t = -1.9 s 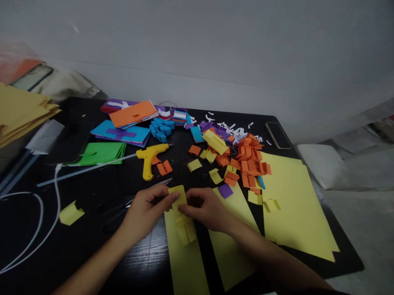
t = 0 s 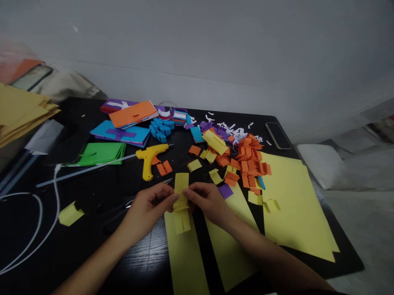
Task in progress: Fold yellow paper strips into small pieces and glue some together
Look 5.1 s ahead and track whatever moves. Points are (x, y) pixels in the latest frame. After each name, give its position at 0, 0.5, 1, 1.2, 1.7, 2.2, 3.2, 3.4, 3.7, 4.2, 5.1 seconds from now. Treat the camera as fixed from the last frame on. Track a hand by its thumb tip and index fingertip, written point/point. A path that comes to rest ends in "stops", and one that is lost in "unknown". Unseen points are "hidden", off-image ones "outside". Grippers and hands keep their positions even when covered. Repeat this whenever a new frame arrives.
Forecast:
folded yellow paper strip: (182, 203) (181, 205) (178, 207) (176, 207) (177, 209) (178, 217) (175, 211) (175, 208) (176, 206) (179, 203) (178, 206)
left hand: (179, 194)/(177, 201) (179, 195)/(177, 202) (179, 196)/(176, 202) (178, 194)/(176, 203) (180, 195)/(179, 202) (183, 202)/(174, 212) (180, 195)/(175, 206) (179, 193)/(178, 200) (177, 192)/(175, 201) (179, 195)/(178, 201) (180, 195)/(178, 201)
right hand: (182, 191)/(183, 199) (181, 194)/(181, 200) (179, 197)/(178, 203) (181, 197)/(181, 201) (180, 198)/(183, 201) (192, 181)/(194, 186) (178, 204)/(183, 207) (179, 201)/(183, 204) (181, 199)/(183, 203) (183, 197)/(185, 200) (180, 198)/(181, 202)

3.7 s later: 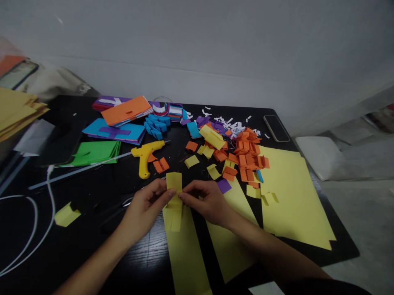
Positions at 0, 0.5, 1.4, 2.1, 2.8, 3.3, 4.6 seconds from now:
folded yellow paper strip: (174, 202) (177, 200) (176, 203) (176, 214) (176, 220) (177, 219) (176, 190)
left hand: (175, 189)/(173, 197) (176, 192)/(176, 198) (177, 192)/(176, 198) (181, 198)/(173, 210) (182, 207)/(176, 215) (183, 205)/(174, 215) (170, 185)/(164, 182)
right hand: (178, 195)/(181, 200) (180, 193)/(183, 197) (178, 195)/(179, 199) (183, 189)/(189, 192) (173, 205)/(178, 202) (193, 171)/(188, 179) (178, 194)/(186, 181)

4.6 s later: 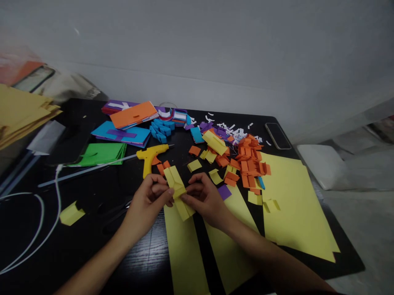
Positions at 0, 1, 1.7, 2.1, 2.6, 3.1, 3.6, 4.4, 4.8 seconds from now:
folded yellow paper strip: (179, 193) (181, 190) (180, 202) (181, 208) (183, 213) (183, 209) (182, 202) stops
left hand: (174, 188)/(167, 185) (177, 197)/(173, 193) (178, 195)/(176, 198) (178, 196)/(179, 196) (175, 197)/(179, 199) (172, 197)/(179, 201) (178, 194)/(178, 196) stops
right hand: (181, 197)/(189, 184) (189, 190)/(192, 180) (182, 198)/(185, 186) (183, 196)/(184, 195) (186, 197)/(183, 198) (182, 197)/(185, 188) (182, 197)/(184, 189) (182, 196)/(180, 197) (183, 195)/(182, 196)

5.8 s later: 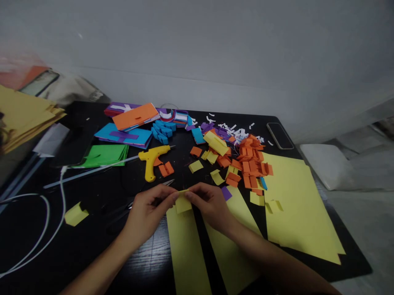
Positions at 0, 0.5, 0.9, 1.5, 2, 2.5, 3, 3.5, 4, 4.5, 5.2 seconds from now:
folded yellow paper strip: (183, 202) (178, 200) (181, 198) (185, 199) (177, 191) (178, 194) (181, 201) (184, 209) (183, 211) (179, 203) (178, 205)
left hand: (177, 194)/(179, 198) (173, 186)/(172, 184) (172, 188)/(177, 184) (182, 198)/(182, 194) (176, 190)/(176, 193) (174, 191)/(174, 194) (180, 198)/(180, 197) (177, 198)/(181, 198) (180, 195)/(181, 198) (176, 192)/(179, 188) (177, 195)/(181, 195)
right hand: (185, 193)/(185, 197) (184, 205)/(183, 189) (183, 198)/(188, 189) (184, 193)/(186, 189) (180, 205)/(190, 193) (181, 200)/(182, 198) (183, 199)/(186, 196) (188, 196)/(184, 196) (189, 198)/(183, 197) (190, 195)/(186, 186) (183, 201)/(181, 193)

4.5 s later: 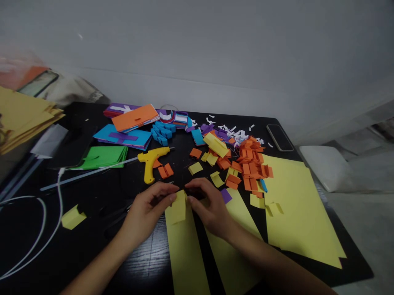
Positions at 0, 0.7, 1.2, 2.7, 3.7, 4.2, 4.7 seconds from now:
folded yellow paper strip: (179, 206) (177, 207) (182, 189) (176, 200) (181, 191) (188, 181) (199, 170)
black-handled scissors: (127, 209) (127, 209) (127, 209) (127, 209) (127, 209) (127, 209) (146, 205)
left hand: (176, 194)/(178, 191) (177, 198)/(181, 198) (174, 202)/(176, 182) (177, 194)/(176, 197) (143, 201)/(143, 203) (126, 218)/(122, 216) unknown
right hand: (189, 198)/(186, 188) (183, 204)/(181, 195) (187, 196)/(192, 190) (180, 205)/(181, 191) (187, 192)/(189, 188) (195, 184)/(196, 178) (205, 173)/(206, 171)

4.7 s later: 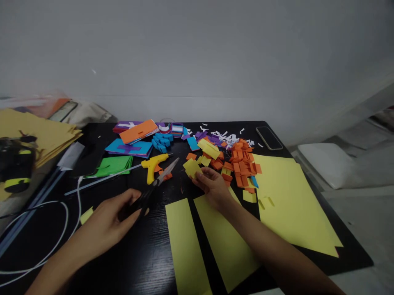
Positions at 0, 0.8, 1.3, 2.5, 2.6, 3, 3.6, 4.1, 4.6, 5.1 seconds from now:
folded yellow paper strip: (193, 170) (184, 178) (184, 179) (184, 177) (184, 177) (185, 177) (188, 177) (184, 181) (183, 180) (192, 175)
black-handled scissors: (148, 202) (166, 199) (166, 199) (166, 197) (166, 197) (166, 197) (162, 192) (158, 189) (157, 187) (163, 193)
right hand: (197, 172)/(199, 171) (190, 182)/(195, 180) (190, 182)/(194, 181) (191, 181)/(194, 180) (191, 181)/(194, 180) (191, 181)/(194, 180) (191, 180)/(194, 179) (188, 186)/(190, 182) (193, 180)/(190, 180) (195, 175)/(197, 171)

